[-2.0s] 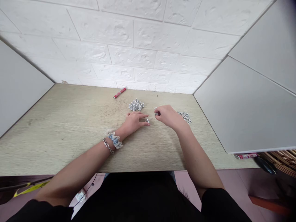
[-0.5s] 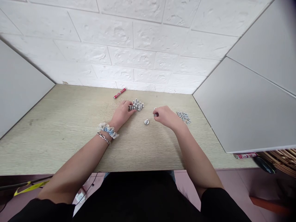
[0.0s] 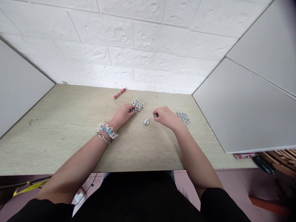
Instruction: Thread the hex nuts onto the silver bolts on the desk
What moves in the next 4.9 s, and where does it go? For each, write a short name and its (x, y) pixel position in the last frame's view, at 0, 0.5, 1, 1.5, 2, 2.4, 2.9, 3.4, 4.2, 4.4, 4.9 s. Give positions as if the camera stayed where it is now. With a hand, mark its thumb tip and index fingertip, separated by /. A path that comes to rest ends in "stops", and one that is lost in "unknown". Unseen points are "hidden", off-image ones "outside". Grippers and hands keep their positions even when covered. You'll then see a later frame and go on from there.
stack of silver washers: (155, 115) (155, 116) (149, 110) (147, 111) (147, 112) (147, 112) (146, 112) (148, 109) (143, 111) stops
silver bolt: (133, 110) (142, 114) (145, 114) (145, 114) (145, 115) (145, 115) (145, 115) (146, 117) hidden hidden hidden
left hand: (137, 112)/(137, 110) (143, 116)/(143, 115) (147, 118)/(147, 115) (144, 116)/(146, 116) (144, 116)/(146, 116) stops
right hand: (157, 118)/(155, 119) (157, 118)/(154, 120) (152, 113)/(149, 115) (149, 115)/(147, 117) (149, 115)/(147, 118) (149, 115)/(147, 118) (149, 115)/(147, 118) (150, 112)/(149, 115) (146, 115)/(144, 117) stops

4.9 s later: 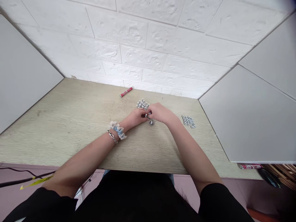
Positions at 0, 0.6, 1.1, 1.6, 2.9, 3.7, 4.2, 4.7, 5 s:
stack of silver washers: (149, 112) (150, 112) (150, 112) (152, 106) (145, 112) (146, 112) (160, 112) (165, 106) (163, 107)
right hand: (152, 116)/(149, 118) (153, 116)/(150, 118) (153, 116)/(151, 118) (154, 110)/(153, 114) (148, 115)/(145, 118) (147, 115)/(146, 117) (158, 114)/(155, 112) (165, 102)/(163, 100) (164, 104)/(163, 102)

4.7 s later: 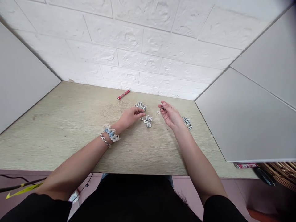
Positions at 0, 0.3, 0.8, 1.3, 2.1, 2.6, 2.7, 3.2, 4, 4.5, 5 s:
left hand: (145, 115)/(144, 114) (145, 116)/(144, 114) (140, 107)/(142, 108) (144, 112)/(147, 111) (145, 113)/(146, 113) (143, 111)/(145, 112) (144, 112)/(146, 112) (144, 110)/(146, 112) (145, 111)/(146, 113) (137, 106)/(138, 106) (134, 107)/(135, 107)
right hand: (162, 104)/(160, 102) (161, 105)/(160, 104) (161, 106)/(162, 109) (143, 118)/(145, 114) (143, 117)/(143, 111) (145, 116)/(144, 114) (145, 116)/(144, 115) (145, 115)/(144, 111) (140, 120)/(138, 120) (146, 118)/(146, 117) (145, 119)/(147, 122)

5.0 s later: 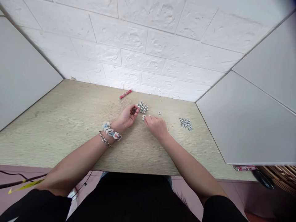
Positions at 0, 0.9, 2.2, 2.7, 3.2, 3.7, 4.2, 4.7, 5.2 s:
silver bolt: (136, 109) (133, 110) (143, 116) stops
left hand: (136, 107)/(137, 107) (134, 104)/(135, 106) (146, 119)/(146, 117) (149, 121)/(151, 120) (148, 120)/(150, 121) (147, 120)/(146, 121) (143, 111)/(142, 113) (138, 110)/(137, 102) (138, 108)/(137, 106)
right hand: (146, 119)/(148, 122) (147, 117)/(149, 119) (151, 112)/(151, 118) (150, 112)/(150, 117) (153, 111)/(154, 117) (158, 113)/(157, 115) (157, 113)/(156, 116) (158, 110)/(156, 112) (158, 110)/(156, 113)

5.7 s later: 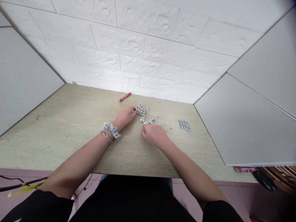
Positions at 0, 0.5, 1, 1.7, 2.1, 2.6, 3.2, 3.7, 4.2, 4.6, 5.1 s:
silver washer: (146, 123) (143, 128) (142, 131) (143, 126) (143, 128) stops
silver bolt: (136, 111) (136, 112) (136, 112) (141, 127) (143, 128) stops
silver bolt: hidden hidden hidden hidden hidden hidden hidden (139, 110) (141, 111) (147, 116) (148, 118)
left hand: (138, 111)/(136, 111) (139, 112)/(137, 114) (137, 115)/(136, 116) (144, 132)/(141, 130) (144, 133)/(141, 131) (144, 133)/(141, 132) (142, 118)/(137, 119) (141, 113)/(139, 112) (144, 113)/(141, 112) (148, 118)/(145, 118) (147, 119)/(145, 120)
right hand: (145, 129)/(146, 132) (143, 130)/(145, 131) (143, 133)/(143, 131) (144, 124)/(143, 127) (144, 125)/(143, 129) (145, 125)/(143, 128) (160, 113)/(158, 111) (157, 118)/(157, 117) (157, 119)/(158, 121) (151, 112)/(154, 115) (148, 113)/(151, 118)

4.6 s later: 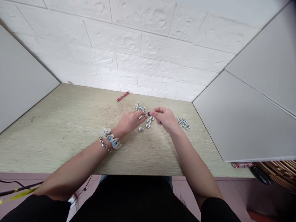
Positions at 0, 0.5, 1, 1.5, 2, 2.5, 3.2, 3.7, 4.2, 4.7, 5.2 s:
left hand: (146, 117)/(143, 117) (145, 118)/(143, 120) (147, 116)/(144, 118) (147, 115)/(145, 113) (147, 115)/(148, 115) (146, 118)/(148, 117) (136, 109)/(136, 104) (136, 108)/(136, 105) (136, 111)/(136, 109) (133, 110)/(133, 108) (134, 110)/(133, 110)
right hand: (149, 111)/(152, 114) (146, 113)/(149, 117) (149, 110)/(147, 115) (147, 114)/(146, 118) (146, 115)/(145, 119) (145, 117)/(147, 118) (156, 114)/(156, 116) (157, 113)/(157, 116) (165, 112)/(163, 109) (162, 113)/(162, 108) (159, 109)/(159, 111)

